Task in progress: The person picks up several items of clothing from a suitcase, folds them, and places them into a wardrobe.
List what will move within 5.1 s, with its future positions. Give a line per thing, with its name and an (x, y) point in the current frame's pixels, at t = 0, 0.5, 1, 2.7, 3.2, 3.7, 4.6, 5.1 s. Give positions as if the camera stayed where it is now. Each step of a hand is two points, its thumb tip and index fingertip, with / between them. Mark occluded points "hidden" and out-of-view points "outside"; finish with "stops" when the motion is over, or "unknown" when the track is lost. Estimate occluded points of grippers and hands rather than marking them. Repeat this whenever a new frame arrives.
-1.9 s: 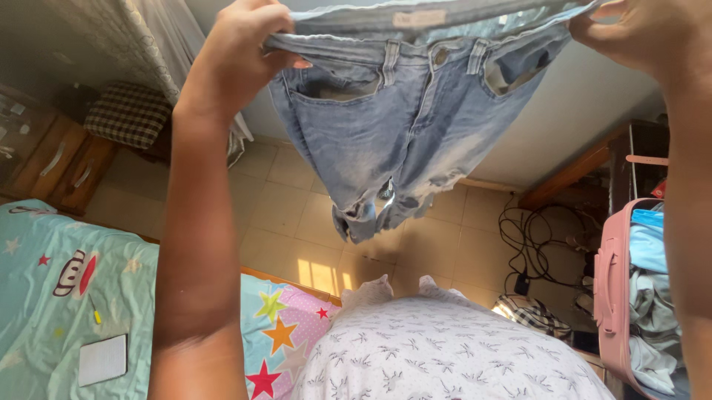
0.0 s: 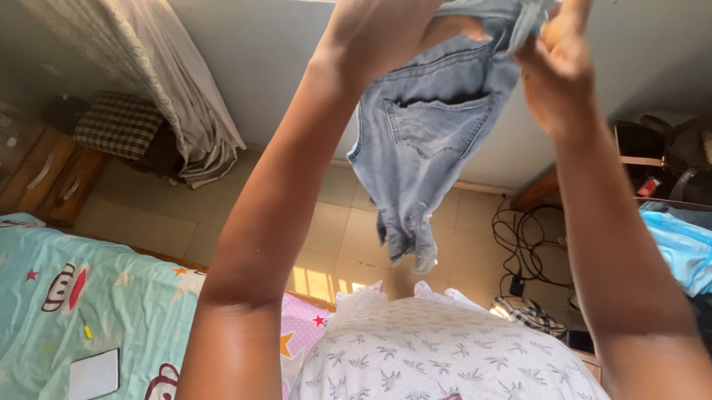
ripped blue jeans: (423, 139) (413, 130) (385, 132) (438, 155) (691, 165) outside outside outside
right hand: (513, 48)/outside (424, 231)/(411, 202) (404, 263)/(392, 247) (509, 140)/(511, 124) outside outside (583, 339)/(573, 339) (590, 359)/(592, 349)

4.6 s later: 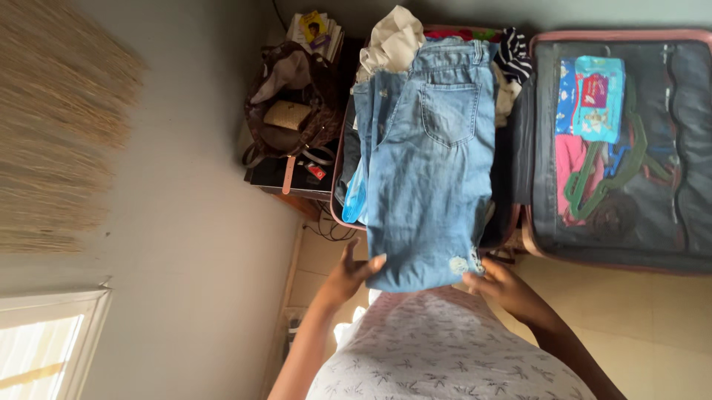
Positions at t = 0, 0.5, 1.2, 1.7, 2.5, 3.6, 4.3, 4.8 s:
ripped blue jeans: (428, 172) (434, 183) (430, 197) (425, 197) (419, 185) (424, 168) (426, 166) (427, 162)
left hand: (383, 266)/(358, 240) (387, 296)/(371, 271) (386, 311)/(397, 298) (389, 317)/(384, 275) (371, 292)/(379, 275) (381, 112)/(360, 111) (414, 98)/(412, 96) (417, 102)/(419, 85)
right hand: (467, 277)/(464, 274) (488, 282)/(475, 271) (484, 294)/(491, 263) (474, 310)/(466, 286) (477, 178)/(480, 166) (463, 116)/(459, 109) (465, 110)/(462, 104) (466, 102)/(462, 92)

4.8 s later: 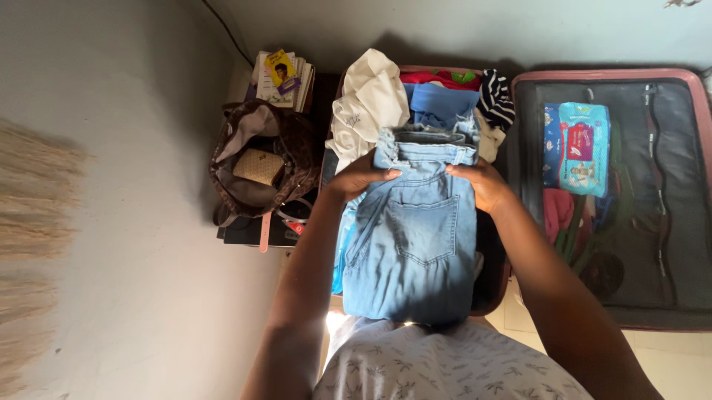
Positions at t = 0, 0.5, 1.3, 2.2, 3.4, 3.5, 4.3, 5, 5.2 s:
ripped blue jeans: (412, 233) (390, 243) (392, 253) (388, 250) (391, 260) (391, 259) (374, 226) (377, 231) (380, 241)
left hand: (397, 175)/(397, 148) (352, 189)/(363, 163) (372, 230)/(353, 174) (347, 260)/(360, 235) (361, 276)/(343, 215) (360, 276)/(339, 214) (367, 286)/(373, 256) (360, 217)/(358, 214) (366, 241)/(360, 225)
right hand: (449, 170)/(443, 157) (423, 175)/(410, 168) (422, 211)/(427, 168) (428, 225)/(424, 210) (412, 237)/(406, 202) (410, 236)/(405, 203) (431, 227)/(417, 196) (402, 234)/(395, 234) (396, 265)/(392, 244)

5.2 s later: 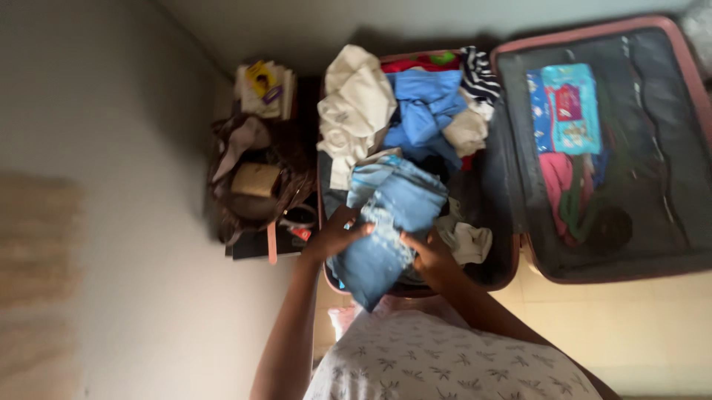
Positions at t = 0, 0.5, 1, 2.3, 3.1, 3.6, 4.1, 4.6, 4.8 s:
ripped blue jeans: (387, 231) (484, 250) outside outside outside outside outside outside outside
left hand: (373, 233)/(364, 219) (456, 217)/(447, 188) (700, 251)/outside outside outside outside outside outside outside
right hand: (407, 252)/(399, 232) (523, 265)/(511, 233) outside outside outside outside outside outside outside

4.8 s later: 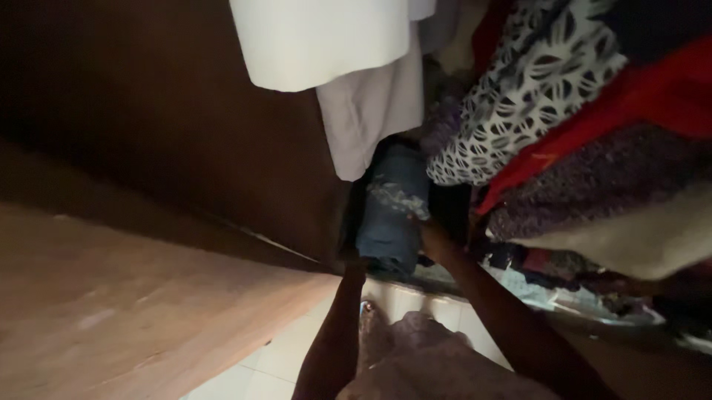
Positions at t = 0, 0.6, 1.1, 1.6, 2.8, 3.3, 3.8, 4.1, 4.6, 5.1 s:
ripped blue jeans: (394, 209) (378, 205) (374, 209) (372, 213) hidden hidden hidden hidden hidden hidden
left hand: (352, 242)/(339, 243) (395, 262)/(373, 249) (387, 234)/(369, 210) (383, 231)/(366, 205) outside outside outside unknown
right hand: (409, 213)/(407, 213) (389, 208)/(387, 195) (370, 189)/(368, 169) (388, 211)/(386, 185) outside outside unknown

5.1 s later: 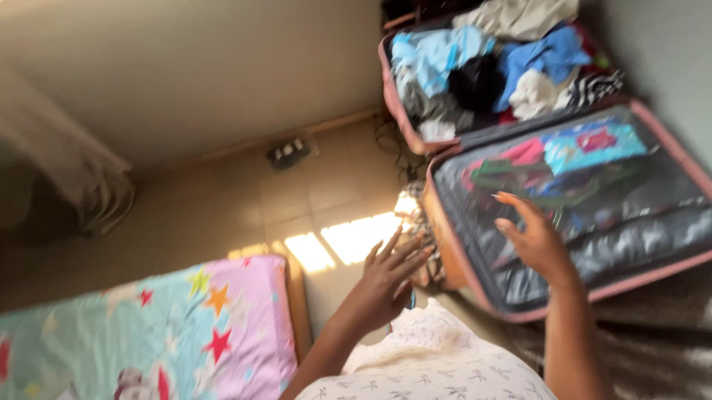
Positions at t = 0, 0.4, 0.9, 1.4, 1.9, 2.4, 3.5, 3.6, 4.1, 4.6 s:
white towel: (538, 94) (538, 94) (536, 98) (551, 77) (534, 46) (534, 80) (512, 144) (509, 164) (517, 148) (526, 136)
left hand: (408, 285)/(433, 254) (428, 168)/(443, 147) (434, 59)/(454, 46) (442, 15)/(462, 4) (468, 45)/outside (466, 67)/(528, 35) (509, 49)/(507, 73) (486, 86)/(484, 106) (465, 102)/(487, 84) (482, 125)/(522, 111)
right hand: (501, 223)/(504, 198) (508, 125)/(517, 106) (534, 99)/(560, 86) (562, 81)/(573, 77) (597, 59)/(603, 59) (599, 95)/(606, 94) (583, 150)/(603, 146) (549, 154)/(572, 142) (467, 130)/(501, 122) (519, 139)/(506, 140)

